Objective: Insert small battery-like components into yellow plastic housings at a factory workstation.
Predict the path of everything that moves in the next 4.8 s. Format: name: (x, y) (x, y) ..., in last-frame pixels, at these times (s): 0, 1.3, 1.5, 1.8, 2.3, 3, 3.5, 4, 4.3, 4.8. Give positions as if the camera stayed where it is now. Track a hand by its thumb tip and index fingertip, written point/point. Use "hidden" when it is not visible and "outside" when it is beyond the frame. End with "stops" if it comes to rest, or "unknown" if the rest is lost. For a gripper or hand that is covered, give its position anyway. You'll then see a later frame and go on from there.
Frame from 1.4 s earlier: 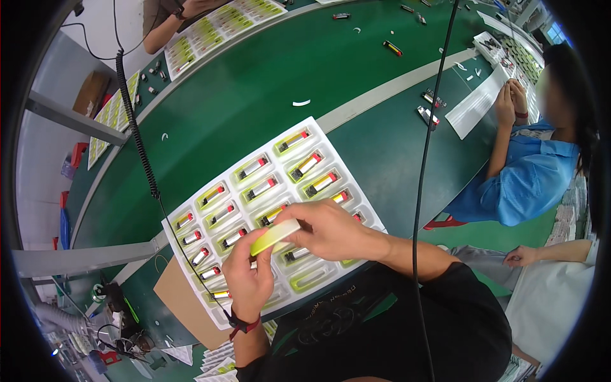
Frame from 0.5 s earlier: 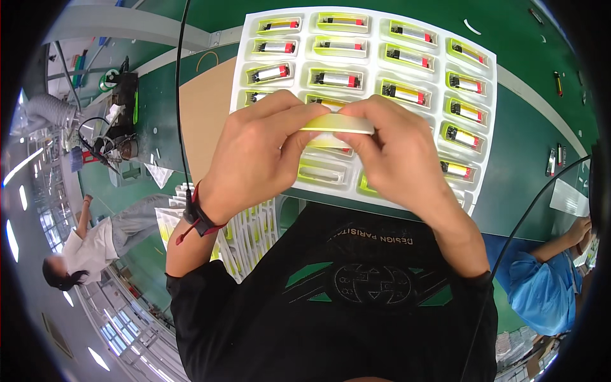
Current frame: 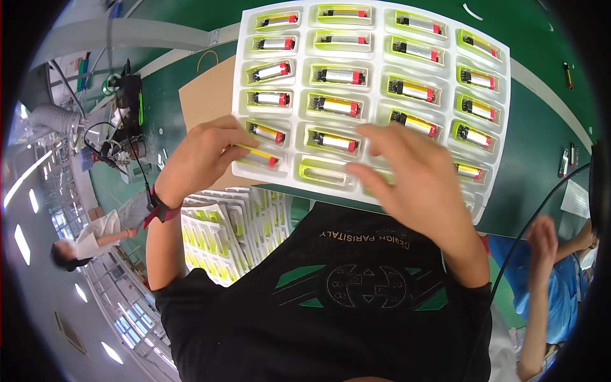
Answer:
yellow plastic housing: (324, 173) (330, 161) (335, 112) (377, 99) (401, 118) (417, 119) (407, 138) (430, 121) (438, 128) (436, 120)
silver battery with red cap: hidden (535, 30) (519, 52) (452, 85) (486, 115) (481, 127) (470, 152) (479, 138) (461, 132) (442, 116)
left hand: (244, 154)/(254, 141) (318, 172)/(335, 145) (317, 111)/(334, 68) (379, 106)/(390, 52) (400, 135)/(395, 84) (413, 134)/(421, 99) (414, 151)/(423, 109) (414, 137)/(429, 87) (420, 151)/(430, 95) (419, 144)/(428, 94)
right hand: (360, 165)/(370, 137) (539, 39)/(532, 35) (526, 54)/(503, 38) (462, 114)/(449, 74) (460, 145)/(473, 100) (456, 164)/(477, 115) (459, 180)/(461, 133) (469, 161)/(493, 125) (459, 159)/(481, 125) (453, 139)/(466, 106)

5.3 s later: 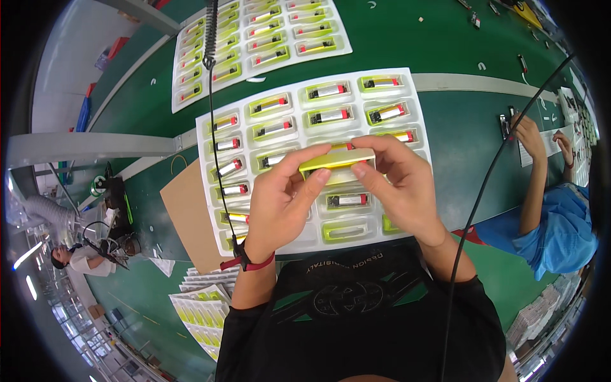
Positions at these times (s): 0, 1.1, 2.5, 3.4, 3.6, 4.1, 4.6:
yellow plastic housing: (337, 160) (344, 217) (275, 242) (297, 241) (297, 241) hidden hidden
silver battery with red cap: (340, 149) hidden (279, 241) (298, 240) (298, 240) hidden hidden
silver battery with red cap: hidden hidden hidden (492, 50) (492, 54) (410, 153) (377, 202)
left hand: (326, 176)/(324, 150) (323, 185)/(317, 158) (242, 194)/(236, 178) (299, 213)/(297, 202) (302, 218)/(299, 208) (367, 186)/(362, 150) (356, 207)/(361, 165)
right hand: (354, 170)/(354, 149) (368, 224)/(368, 201) (301, 242)/(299, 232) (494, 54)/(504, 61) (488, 50)/(496, 54) (410, 159)/(399, 123) (384, 208)/(366, 171)

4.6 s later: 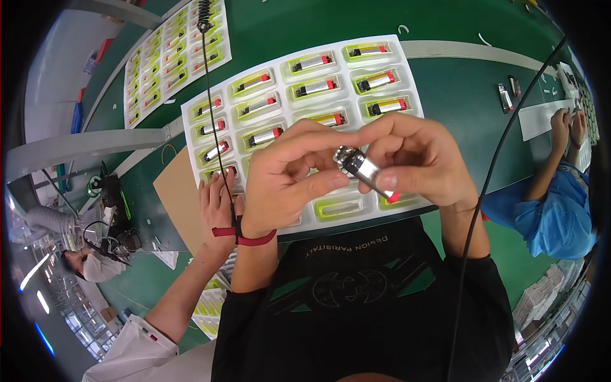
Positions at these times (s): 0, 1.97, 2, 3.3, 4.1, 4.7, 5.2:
yellow plastic housing: (338, 207) (338, 207) (338, 207) (368, 146) (380, 150) (369, 137) (356, 145)
silver battery with red cap: (367, 173) (340, 145) (341, 140) (385, 111) (383, 150) hidden hidden
left hand: (344, 180)/(346, 133) (309, 154)/(310, 130) (310, 147)/(308, 124) (368, 178)/(365, 123) (366, 166)/(372, 122) (361, 154)/(361, 123) (347, 150)/(350, 135)
right hand: (375, 179)/(352, 140) (371, 165)/(363, 136) (369, 164)/(362, 132) (382, 140)/(396, 105) (399, 165)/(402, 133) (382, 150)/(382, 123) (366, 154)/(370, 138)

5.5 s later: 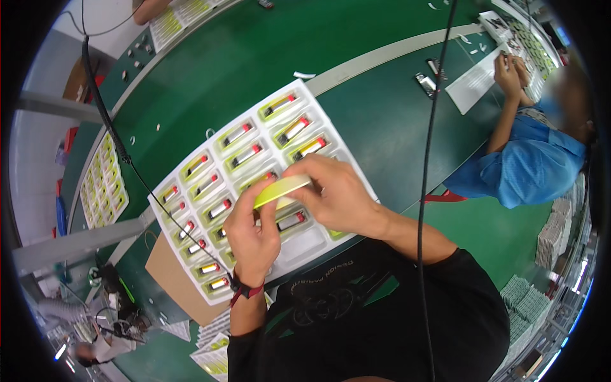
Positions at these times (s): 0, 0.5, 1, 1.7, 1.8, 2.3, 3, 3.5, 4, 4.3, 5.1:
yellow plastic housing: (283, 190) (285, 227) (293, 222) (283, 216) (283, 222) (301, 241) (298, 247) (305, 244) stops
yellow plastic housing: (339, 231) (339, 231) (339, 231) (339, 231) (339, 231) (339, 231) (339, 231) (339, 231) (339, 231) (339, 231) (341, 200)
silver battery with red cap: hidden hidden hidden hidden hidden hidden (219, 31) (219, 31) (229, 63) (355, 137) (359, 152)
left hand: (272, 199)/(268, 181) (273, 213)/(237, 187) (278, 215)/(256, 194) (274, 224)/(265, 208) (275, 232)/(263, 216) (288, 263)/(281, 240) (284, 243)/(283, 227) (269, 246)/(282, 225) (249, 244)/(253, 234) (313, 244)/(317, 231) (335, 244)/(336, 200)
right hand: (294, 191)/(289, 176) (299, 230)/(286, 213) (300, 245)/(287, 210) (295, 223)/(284, 203) (289, 229)/(282, 209) (305, 247)/(299, 232) (307, 228)/(305, 221) (239, 56)/(235, 49) (237, 61)/(232, 59) (367, 139)/(344, 123) (358, 171)/(351, 136)

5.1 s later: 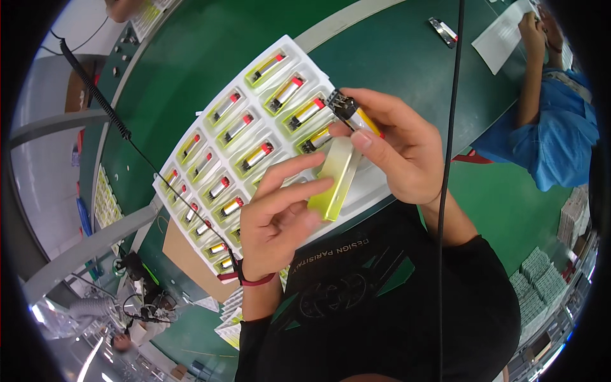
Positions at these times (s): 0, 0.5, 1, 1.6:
yellow plastic housing: (335, 179) (262, 227) (258, 226) (251, 234)
silver battery with red cap: (354, 116) (296, 175) (287, 191) (284, 198)
left hand: (333, 230)/(328, 179) (256, 207)/(257, 195) (281, 209)/(254, 186) (274, 221)/(253, 194)
right hand: (357, 139)/(344, 95) (314, 187)/(292, 153) (304, 198)/(278, 174) (302, 204)/(277, 177)

